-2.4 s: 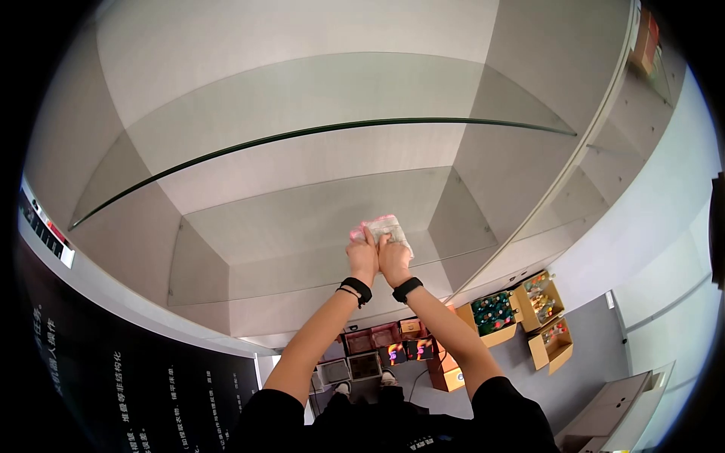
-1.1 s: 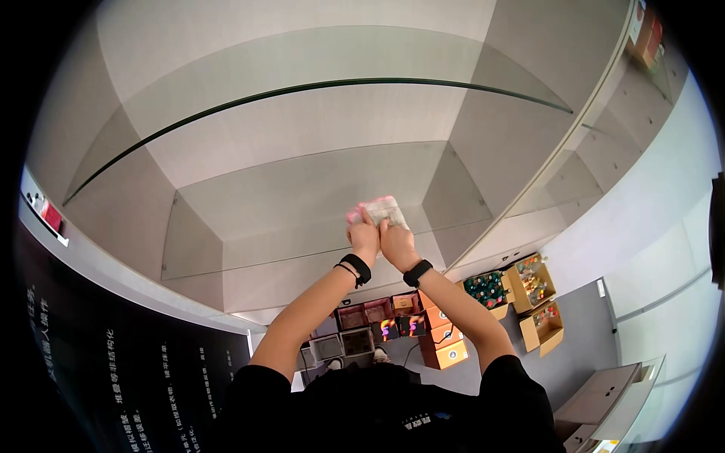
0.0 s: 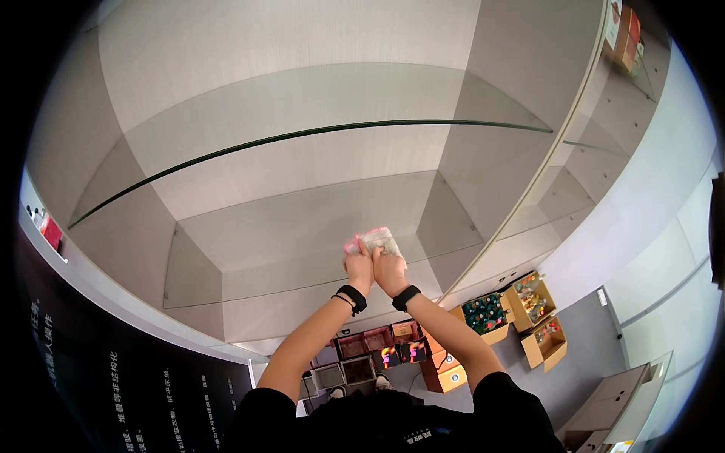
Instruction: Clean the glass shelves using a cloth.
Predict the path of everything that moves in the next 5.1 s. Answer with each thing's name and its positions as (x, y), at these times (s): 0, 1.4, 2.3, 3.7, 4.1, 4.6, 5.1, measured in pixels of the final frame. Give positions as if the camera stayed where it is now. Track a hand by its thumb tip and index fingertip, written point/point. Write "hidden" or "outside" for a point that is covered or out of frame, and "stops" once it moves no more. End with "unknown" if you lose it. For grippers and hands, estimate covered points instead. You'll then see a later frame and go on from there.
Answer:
pink and white cloth: (373, 243) (375, 240) (384, 222) (402, 206) (409, 215) (419, 213) (413, 189)
left hand: (366, 260)/(358, 237) (369, 252)/(360, 233) (385, 234)/(373, 217) (402, 218)/(392, 201) (407, 223)/(395, 212) (419, 231)/(413, 211) (409, 200)/(403, 184)
right hand: (379, 259)/(383, 245) (379, 252)/(384, 241) (392, 232)/(394, 219) (415, 214)/(415, 205) (419, 226)/(417, 210) (429, 228)/(429, 211) (423, 205)/(424, 188)

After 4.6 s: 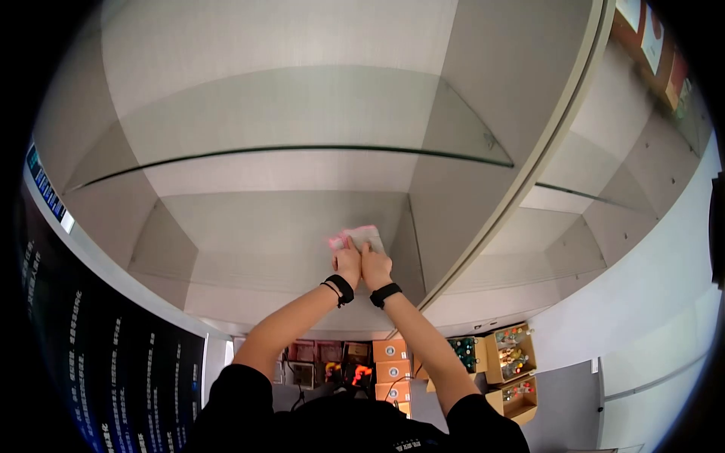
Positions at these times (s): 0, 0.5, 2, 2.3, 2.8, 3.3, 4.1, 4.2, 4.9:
pink and white cloth: (357, 241) (365, 212) (390, 236) (398, 247) (398, 216) (391, 231) (315, 252) (297, 255) (352, 241)
left hand: (351, 261)/(352, 237) (358, 223)/(356, 204) (381, 248)/(379, 228) (382, 260)/(387, 236) (390, 219)/(391, 203) (379, 232)/(375, 219) (316, 278)/(303, 254) (294, 278)/(280, 256) (336, 254)/(329, 229)
right hand: (364, 261)/(369, 241) (371, 233)/(377, 213) (390, 259)/(402, 240) (388, 276)/(403, 246) (400, 235)/(409, 217) (389, 253)/(400, 233) (322, 280)/(328, 256) (301, 283)/(296, 253) (350, 256)/(362, 248)

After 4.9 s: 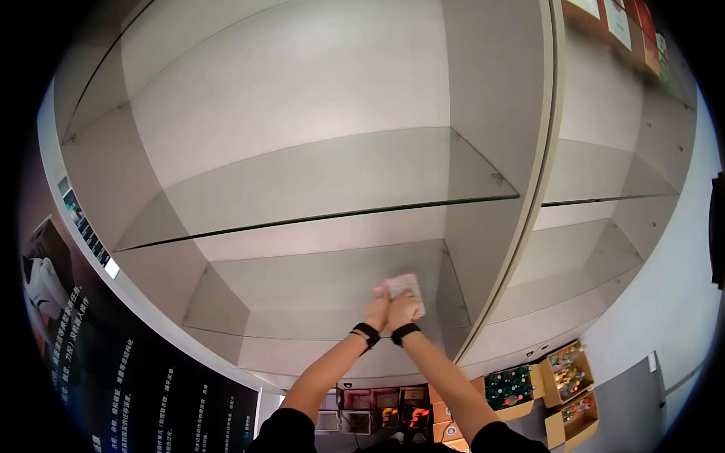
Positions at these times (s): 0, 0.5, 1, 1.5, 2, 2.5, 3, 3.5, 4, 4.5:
pink and white cloth: (399, 290) (402, 279) (392, 278) (361, 298) (283, 311) (306, 290) (329, 273) (299, 259) (261, 273) (252, 295)
left hand: (386, 303)/(377, 282) (402, 290)/(398, 271) (385, 290)/(375, 274) (360, 310)/(346, 296) (286, 326)/(278, 310) (301, 303)/(300, 299) (325, 283)/(326, 281) (297, 266)/(299, 265) (256, 281)/(255, 280) (246, 307)/(244, 304)
right hand: (399, 304)/(409, 296) (409, 300)/(410, 286) (393, 288)/(402, 278) (370, 310)/(372, 294) (292, 324)/(295, 311) (314, 300)/(321, 289) (331, 285)/(338, 279) (302, 268)/(306, 260) (266, 288)/(269, 278) (257, 309)/(259, 303)

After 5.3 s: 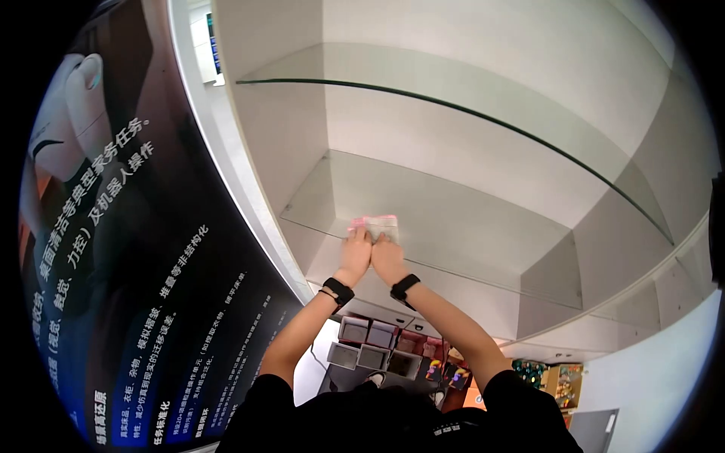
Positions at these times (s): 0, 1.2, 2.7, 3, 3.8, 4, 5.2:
pink and white cloth: (375, 229) (381, 171) outside outside (661, 370) (690, 341) (667, 229)
left hand: (368, 244)/(367, 236) (382, 185)/(378, 175) outside outside (660, 371)/(662, 366) (689, 342)/(691, 337) (672, 223)/(669, 222)
right hand: (377, 246)/(382, 243) (392, 177)/(396, 176) outside outside (660, 373)/(663, 366) (689, 344)/(693, 337) (671, 222)/(665, 219)

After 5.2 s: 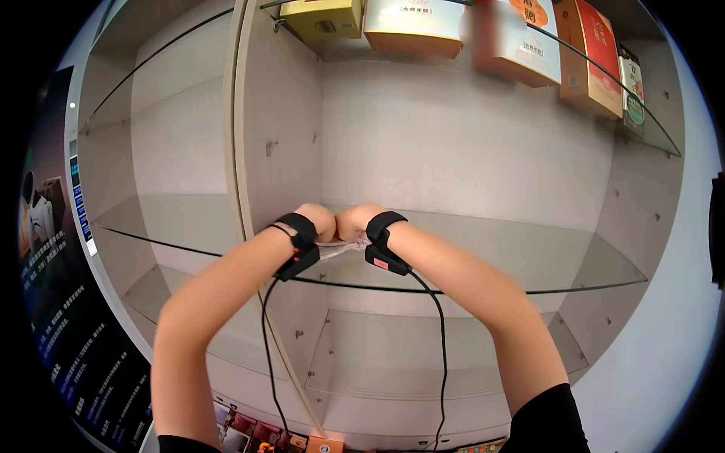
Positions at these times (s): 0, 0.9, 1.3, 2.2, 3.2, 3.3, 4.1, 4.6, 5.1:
pink and white cloth: (339, 246) (355, 251) (357, 244) (381, 249) (394, 244) (400, 252) (411, 239) (406, 235) (427, 254)
left hand: (322, 233)/(316, 234) (349, 241)/(341, 238) (351, 235)/(341, 233) (370, 240)/(364, 238) (387, 232)/(380, 232) (395, 243)/(386, 241) (398, 226)/(393, 223) (396, 228)/(389, 222) (409, 243)/(406, 240)
right hand: (351, 232)/(347, 233) (369, 237)/(369, 236) (371, 228)/(375, 230) (388, 236)/(387, 234) (399, 232)/(400, 227) (411, 240)/(408, 235) (413, 225)/(415, 223) (409, 224)/(412, 222) (427, 241)/(434, 237)

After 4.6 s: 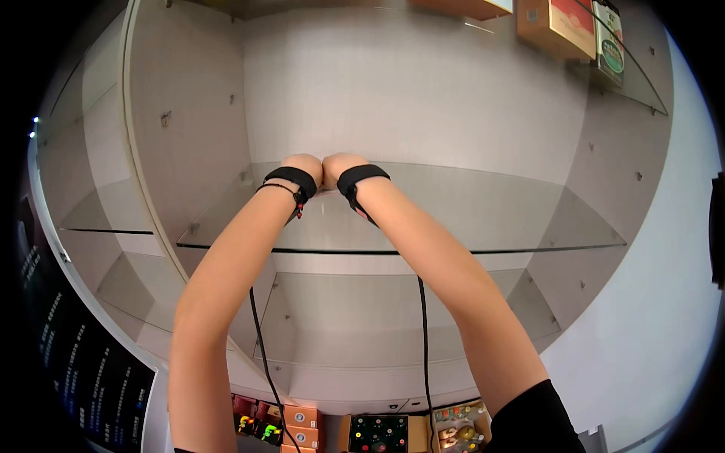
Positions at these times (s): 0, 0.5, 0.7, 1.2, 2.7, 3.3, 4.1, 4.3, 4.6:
pink and white cloth: (326, 190) (339, 209) (338, 207) (341, 190) (356, 212) (363, 194) (385, 216) (384, 209) (392, 202)
left hand: (315, 183)/(309, 178) (314, 198)/(314, 195) (318, 194)/(313, 189) (322, 178)/(319, 176) (346, 200)/(333, 196) (364, 183)/(344, 181) (377, 202)/(356, 200) (375, 195)/(355, 194) (391, 187)/(369, 186)
right hand: (326, 178)/(333, 175) (337, 194)/(348, 189) (336, 189)/(352, 187) (341, 175)/(351, 174) (369, 198)/(380, 192) (371, 180)/(376, 180) (397, 207)/(407, 200) (396, 200)/(405, 197) (403, 184)/(410, 188)

